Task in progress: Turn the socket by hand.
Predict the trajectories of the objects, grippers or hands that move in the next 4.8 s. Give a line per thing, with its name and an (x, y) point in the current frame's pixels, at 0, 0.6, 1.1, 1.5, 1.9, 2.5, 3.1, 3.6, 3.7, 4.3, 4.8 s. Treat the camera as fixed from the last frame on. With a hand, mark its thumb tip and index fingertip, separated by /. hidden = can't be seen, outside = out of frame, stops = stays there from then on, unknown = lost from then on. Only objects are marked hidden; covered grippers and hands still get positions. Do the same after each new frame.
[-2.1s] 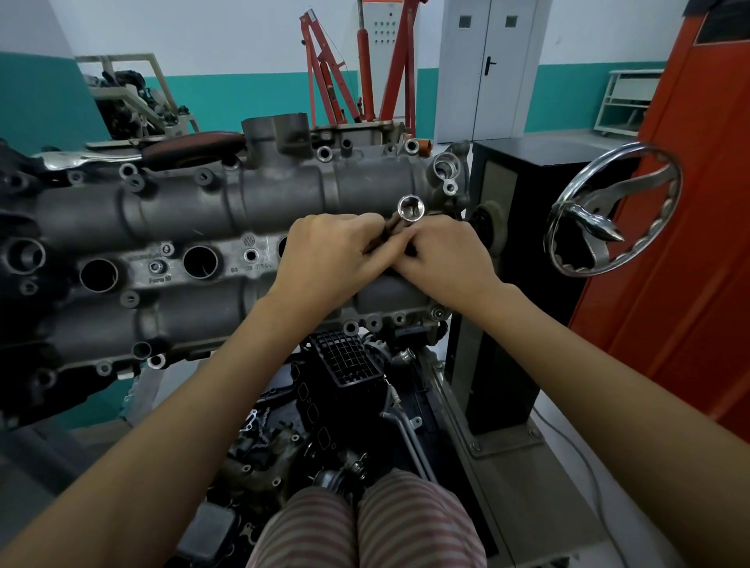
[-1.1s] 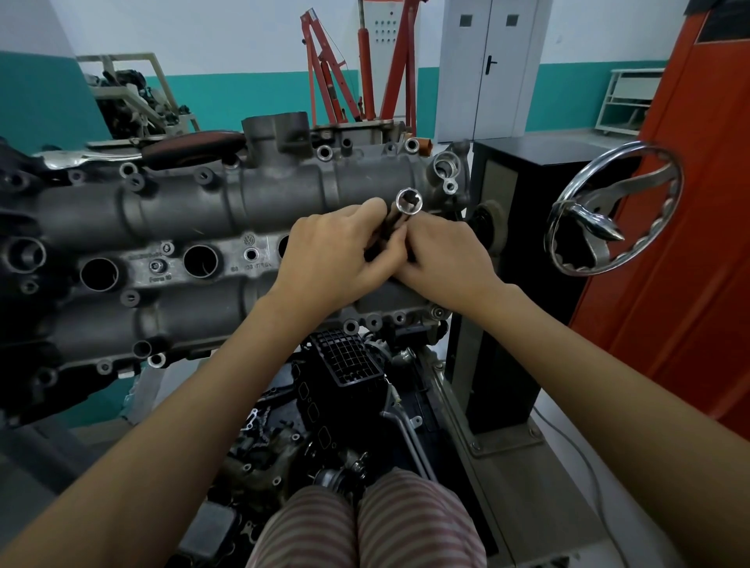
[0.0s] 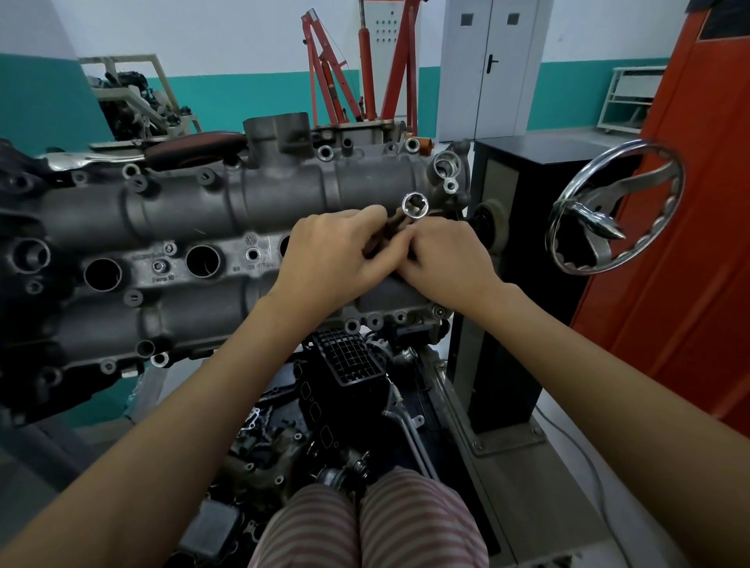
left hand: (407, 224)/(369, 240) (410, 224)/(368, 242) (400, 223)/(360, 252) (402, 228)/(372, 231) (397, 229)/(364, 246) (403, 226)/(375, 229) (406, 227)/(375, 231) (402, 220)/(365, 242) stops

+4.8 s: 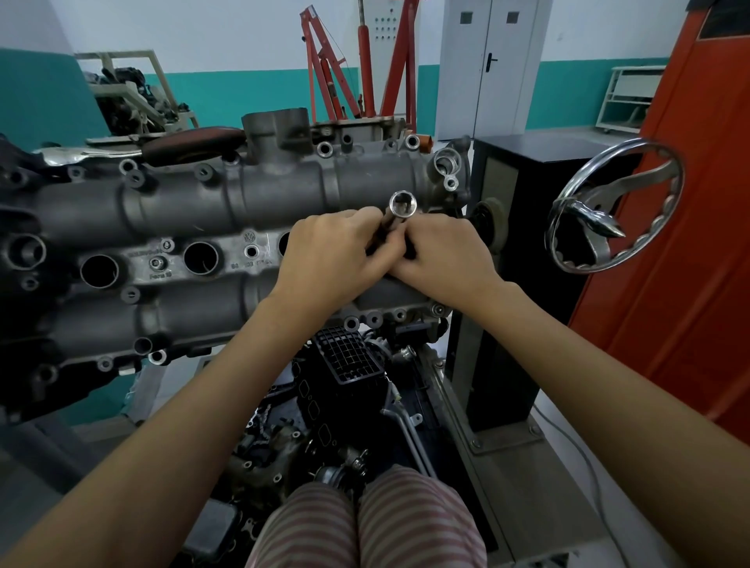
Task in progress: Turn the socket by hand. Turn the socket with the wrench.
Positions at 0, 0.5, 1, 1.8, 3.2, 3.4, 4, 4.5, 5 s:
chrome extension bar: (394, 215) (397, 213) (396, 212) (397, 217) (399, 211) (398, 214) (396, 220) (408, 209) (408, 214)
left hand: (397, 220)/(363, 245) (397, 223)/(371, 229) (403, 221)/(372, 234) (409, 220)/(370, 236) (404, 218)/(371, 235) (399, 223)/(372, 232) (403, 226)/(368, 235) (408, 220)/(385, 215) (423, 212)/(399, 209)
right hand: (379, 242)/(400, 244) (381, 237)/(395, 235) (381, 239)/(389, 237) (373, 243)/(387, 250) (374, 240)/(389, 242) (382, 243)/(404, 251) (380, 237)/(398, 253) (393, 235)/(393, 234) (362, 223)/(362, 221)

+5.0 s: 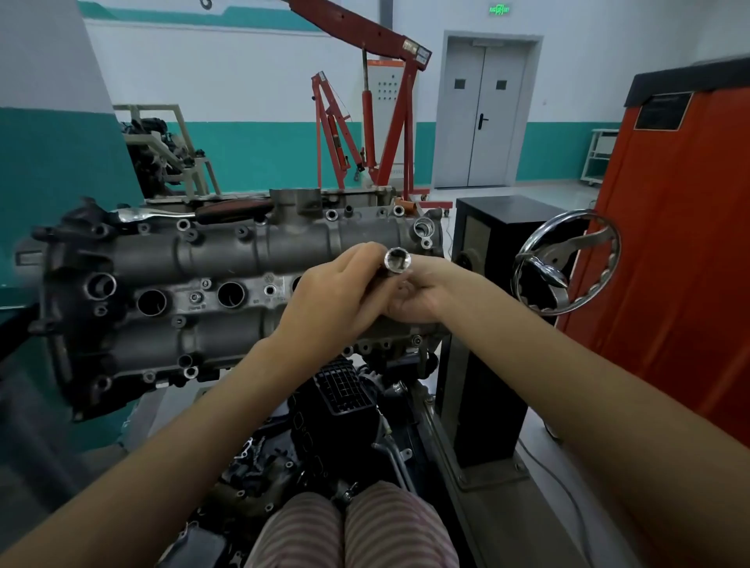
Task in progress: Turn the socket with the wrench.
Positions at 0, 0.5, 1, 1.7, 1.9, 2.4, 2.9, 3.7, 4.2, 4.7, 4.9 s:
chrome extension bar: (391, 267) (411, 316) (419, 393) (383, 392) (358, 385) (241, 354) (237, 363) (187, 353) (189, 374) (195, 377) (192, 382)
chrome spark plug socket: hidden hidden (377, 286) (353, 261) (362, 262) (300, 241) (327, 246) (297, 257) (292, 265) (297, 267) (282, 268)
spark plug: hidden hidden hidden (339, 230) (285, 275) hidden hidden hidden hidden hidden hidden
left hand: (399, 268)/(383, 265) (376, 320)/(381, 285) (370, 253)/(376, 285) (332, 218)/(353, 224) (282, 235)/(287, 242) (297, 259)/(291, 289) (293, 265)/(271, 302) (252, 271)/(232, 313) (248, 297)/(223, 322) (237, 297)/(221, 328) (243, 302)/(213, 336)
right hand: (358, 271)/(358, 270) (373, 285)/(372, 272) (372, 269)/(374, 309) (341, 234)/(349, 289) (355, 219)/(350, 272) (307, 205)/(280, 224) (324, 225)/(301, 249) (298, 246)/(270, 259) (283, 257)/(261, 271) (286, 254)/(272, 271) (305, 245)/(293, 266)

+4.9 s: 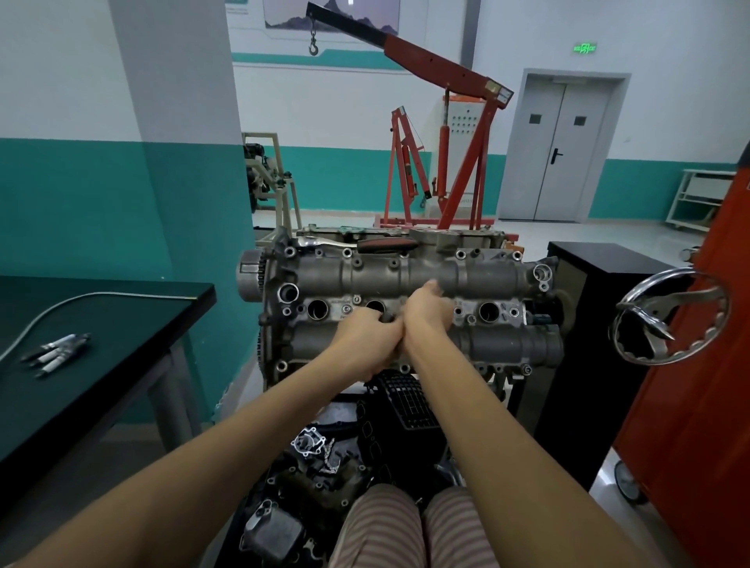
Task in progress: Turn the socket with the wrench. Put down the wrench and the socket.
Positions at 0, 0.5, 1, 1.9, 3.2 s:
chrome extension bar: (355, 375) (353, 346) (321, 272) (32, 325) (47, 343)
chrome spark plug socket: (421, 294) (396, 294) hidden hidden hidden
ratchet wrench with red-black handle: (356, 245) (356, 245) (367, 247) (119, 297) (79, 355)
spark plug: hidden (340, 326) (301, 242) (27, 293) hidden
left hand: (403, 319)/(385, 342) (361, 303)/(368, 301) (323, 239)/(324, 244) (49, 307)/(51, 298) (63, 333)/(43, 345)
right hand: (444, 278)/(427, 293) (368, 285)/(375, 297) (362, 248)/(360, 241) (112, 306)/(108, 300) (59, 345)/(121, 318)

